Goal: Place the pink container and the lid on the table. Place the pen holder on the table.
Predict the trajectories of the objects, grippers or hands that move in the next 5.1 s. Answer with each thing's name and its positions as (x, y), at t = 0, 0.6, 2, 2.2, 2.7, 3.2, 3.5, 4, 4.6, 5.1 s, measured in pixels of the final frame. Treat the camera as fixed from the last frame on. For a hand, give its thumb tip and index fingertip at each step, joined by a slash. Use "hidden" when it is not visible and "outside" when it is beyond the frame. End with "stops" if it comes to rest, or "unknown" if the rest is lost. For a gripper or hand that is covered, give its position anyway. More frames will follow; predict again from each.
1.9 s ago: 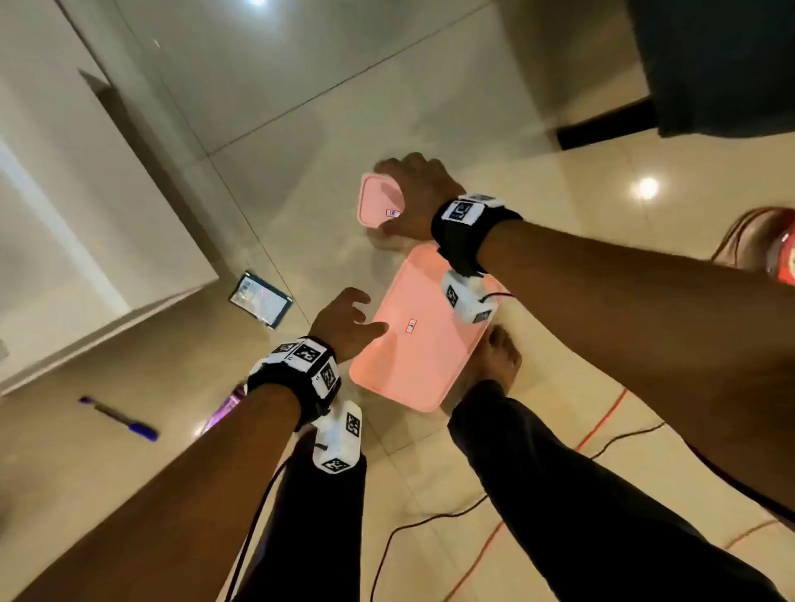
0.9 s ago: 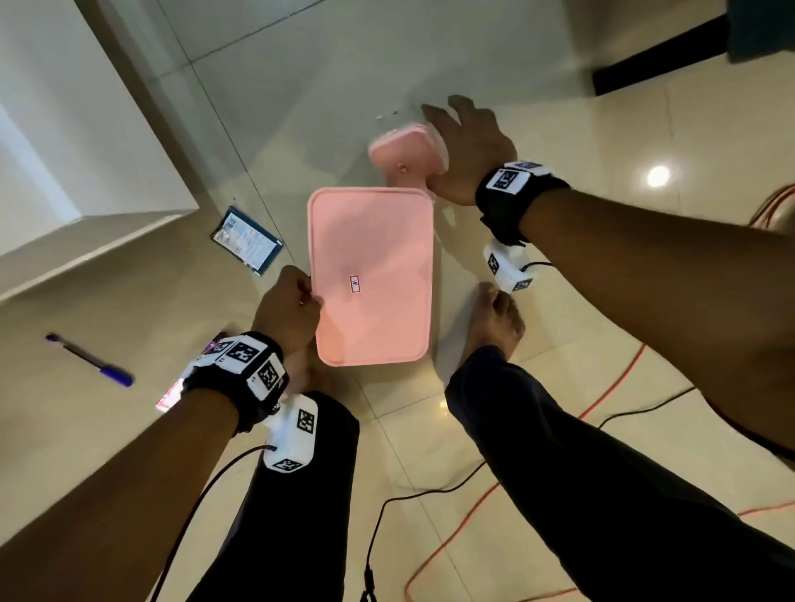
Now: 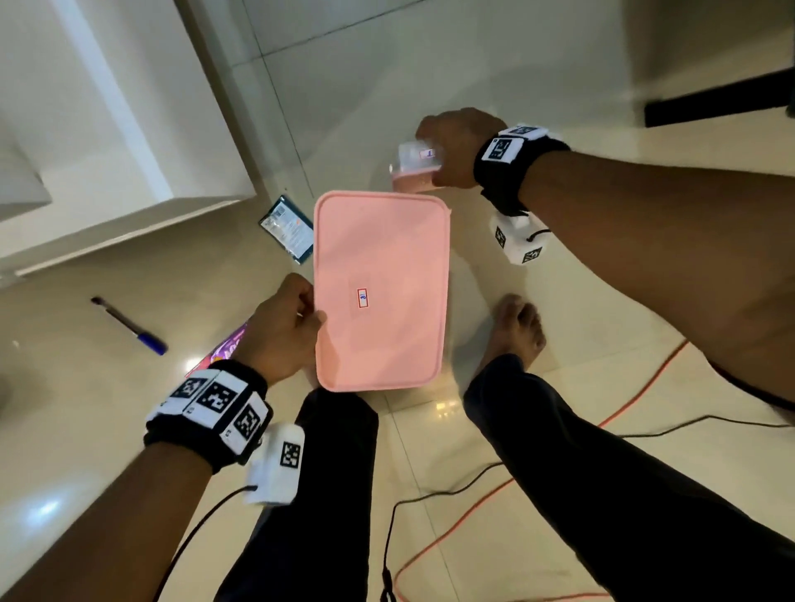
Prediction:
large pink lid: (381, 290) (545, 58) hidden hidden hidden hidden hidden hidden hidden hidden
large clear plastic container: (381, 293) (545, 70) hidden hidden hidden hidden hidden hidden hidden hidden
small pink lid: (414, 179) (662, 263) hidden hidden hidden hidden hidden hidden hidden hidden
small clear plastic container: (417, 159) (697, 248) hidden hidden hidden hidden hidden hidden hidden hidden
left hand: (320, 311)/(314, 305) (293, 154)/(265, 140) unknown
right hand: (436, 178)/(425, 138) (661, 278)/(688, 243) unknown

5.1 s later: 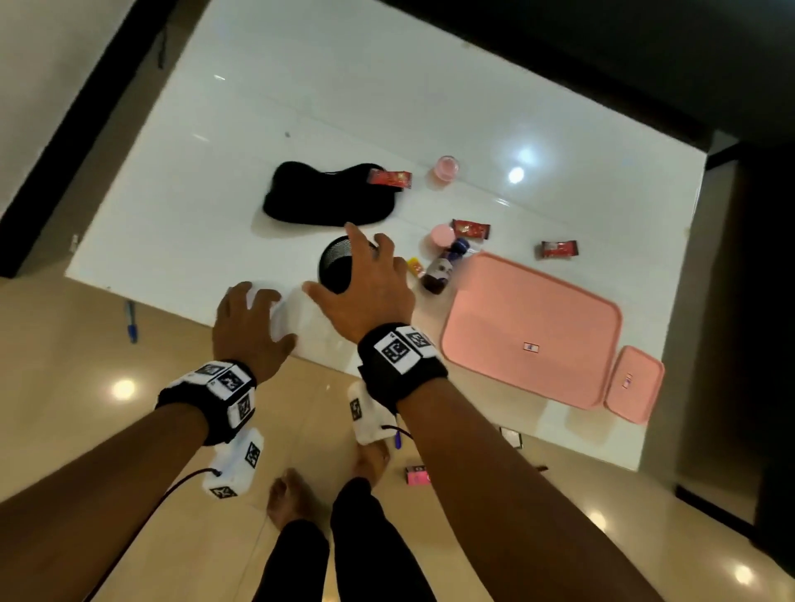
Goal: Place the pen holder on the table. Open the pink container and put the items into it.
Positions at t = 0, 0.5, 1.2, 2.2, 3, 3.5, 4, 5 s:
large pink lid: (532, 330) (532, 330) (529, 326) (529, 336) (532, 348) (576, 371) (698, 209) (571, 182)
black mesh pen holder: (344, 264) (374, 255) stops
left hand: (292, 345)/(274, 305) (438, 360)/(429, 326) (473, 316)/(473, 255) (474, 309)/(478, 264) (463, 286)/(479, 264) (457, 291)/(463, 264) (454, 289)/(462, 264) (460, 289)/(470, 263)
right hand: (309, 284)/(351, 227) (509, 326)/(539, 287) (493, 319)/(493, 252) (499, 329)/(505, 253) (509, 334)/(504, 265) (583, 346)/(568, 312) (742, 177)/(723, 157) (593, 233)/(587, 233)

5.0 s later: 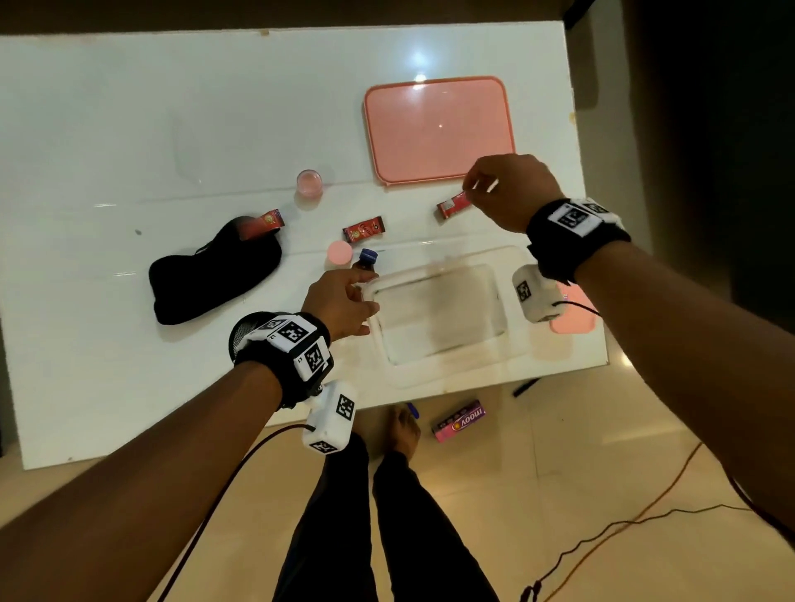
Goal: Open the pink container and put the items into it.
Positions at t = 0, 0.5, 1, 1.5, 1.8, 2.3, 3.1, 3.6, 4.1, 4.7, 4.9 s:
small pink lid: (574, 310) (573, 300) (564, 303) (561, 302) (598, 271) (538, 214) hidden hidden (539, 218) stops
red candy packet: (453, 205) (453, 205) (453, 205) (453, 205) (453, 205) (453, 205) (454, 206) (459, 210) (450, 243) (389, 339) (398, 328)
red candy packet: (364, 230) (364, 230) (364, 230) (364, 230) (364, 230) (364, 230) (366, 229) (370, 228) (367, 217) (375, 320) (388, 319)
left hand: (376, 303)/(375, 272) (376, 306)/(375, 273) (372, 305)/(372, 273) (372, 304)/(371, 273) (374, 302)/(372, 271) (371, 301)/(371, 272) (364, 240)/(365, 226) (367, 234)/(368, 214) (373, 217)/(365, 216) (387, 333)/(382, 315) (404, 333)/(388, 316)
right hand: (471, 192)/(466, 192) (550, 300)/(592, 269) (534, 310)/(583, 273) (537, 318)/(578, 270) (564, 278)/(612, 235) (517, 227)/(544, 174) (465, 220)/(450, 196) (473, 209)/(473, 205) (455, 251)/(455, 235) (410, 319)/(400, 301) (403, 346)/(397, 344)

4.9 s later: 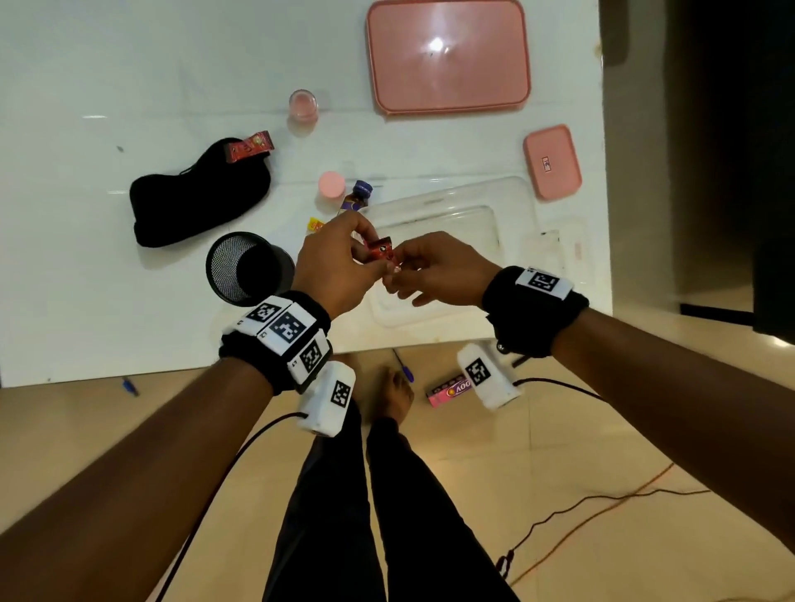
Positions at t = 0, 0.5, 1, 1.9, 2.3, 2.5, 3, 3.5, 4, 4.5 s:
red candy packet: (248, 146) (248, 146) (250, 142) (370, 189) (394, 261) (394, 260) (403, 251) stops
left hand: (393, 263)/(377, 244) (359, 236)/(347, 226) (240, 148)/(242, 128) (390, 165)/(380, 159) (408, 231)/(401, 228) (400, 231)/(398, 230) (364, 265)/(349, 225) (347, 219)/(346, 183) (329, 183)/(334, 156) (330, 200)/(328, 173)
right hand: (392, 277)/(386, 276) (386, 258)/(404, 274) (401, 207)/(401, 188) (389, 209)/(397, 191) (409, 249)/(403, 242) (387, 255)/(387, 256) (409, 254)/(407, 223) (412, 203)/(405, 197) (350, 139)/(356, 145) (344, 181)/(355, 180)

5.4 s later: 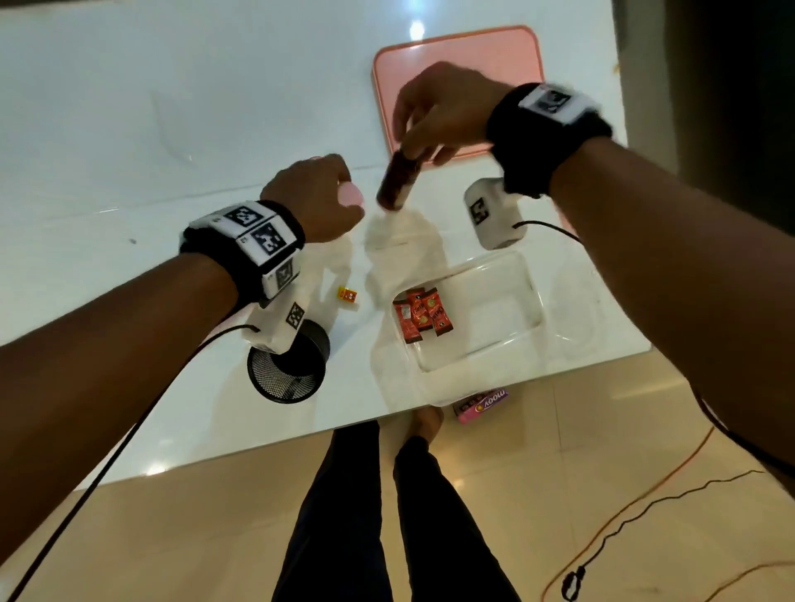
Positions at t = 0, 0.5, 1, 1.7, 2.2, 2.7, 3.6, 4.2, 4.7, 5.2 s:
brown bottle with blue cap: (399, 177) (499, 332) (481, 331) (459, 320) stops
small jar with pink lid: (350, 195) (435, 311) (441, 353) (434, 375) stops
small clear jar of pink cream: (317, 174) (317, 174) (317, 174) (317, 174) (317, 174) (331, 171) (463, 356) (483, 364) (491, 360) (453, 359)
tiny yellow bottle: (348, 294) (348, 294) (348, 294) (348, 294) (348, 294) (349, 295) (368, 251) (435, 333) (428, 347) (428, 347)
left hand: (364, 206)/(347, 188) (458, 329)/(440, 298) (453, 377)/(448, 337) (433, 364)/(429, 342) (346, 291)/(350, 264) (329, 302)/(342, 273) (366, 267)/(363, 255) (439, 358)/(432, 331) (429, 359)/(415, 314) (417, 366)/(399, 322)
right hand: (407, 150)/(400, 142) (501, 308)/(489, 299) (480, 314)/(474, 299) (472, 312)/(465, 294) (338, 184)/(330, 162) (335, 190)/(329, 163) (469, 377)/(448, 335) (481, 383)/(468, 353) (511, 363)/(503, 333) (462, 364)/(456, 346)

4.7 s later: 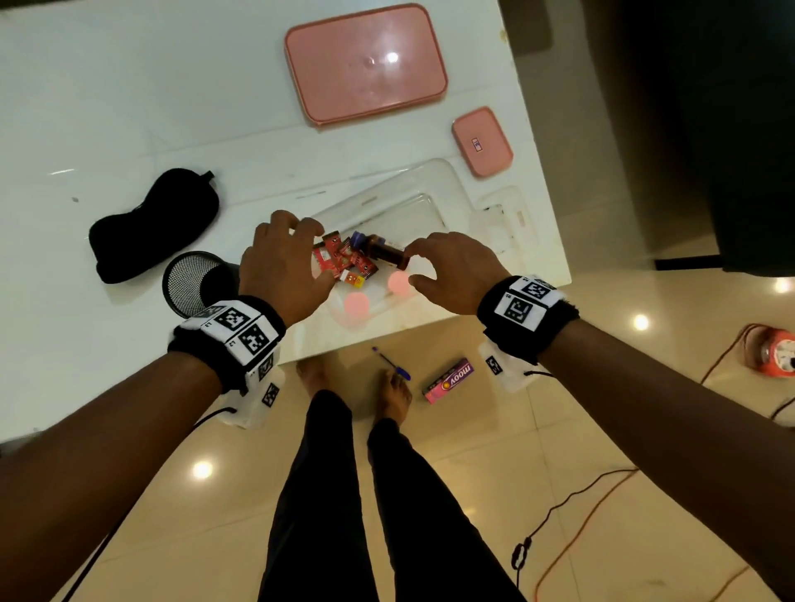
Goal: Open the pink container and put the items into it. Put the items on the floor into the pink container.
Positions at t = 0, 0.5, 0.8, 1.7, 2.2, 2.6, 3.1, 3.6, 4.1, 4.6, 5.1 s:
brown bottle with blue cap: (381, 251) (381, 251) (372, 257) (362, 261) stops
small clear jar of pink cream: (401, 283) (372, 290) (368, 297) (368, 297) (368, 297) (368, 297) (368, 297) (368, 297) (368, 297) (368, 297) hidden
purple Moov box: (447, 380) (447, 380) (447, 380) (447, 380) (447, 380) (447, 380) (440, 396) (428, 393) (452, 393) (405, 322) (313, 266)
dark sachet with white label: hidden hidden hidden (492, 312) (492, 312) (492, 312) (478, 342) (467, 370) (489, 419) (469, 243) (376, 242)
left hand: (333, 274)/(317, 234) (327, 288)/(309, 249) (327, 291)/(309, 250) (355, 427)/(355, 421) (403, 449)/(403, 446) (450, 401)/(445, 377) (446, 403)/(436, 385) (434, 400)/(424, 383) (458, 401)/(450, 375) (420, 340)/(405, 301) (330, 271)/(299, 244)
right hand: (411, 275)/(407, 253) (373, 287)/(370, 275) (391, 277)/(389, 253) (468, 409)/(468, 400) (483, 460)/(484, 460) (496, 359)/(500, 345) (472, 368)/(475, 347) (465, 380)/(477, 364) (484, 416)/(484, 412) (466, 248)/(466, 239) (380, 249)/(381, 234)

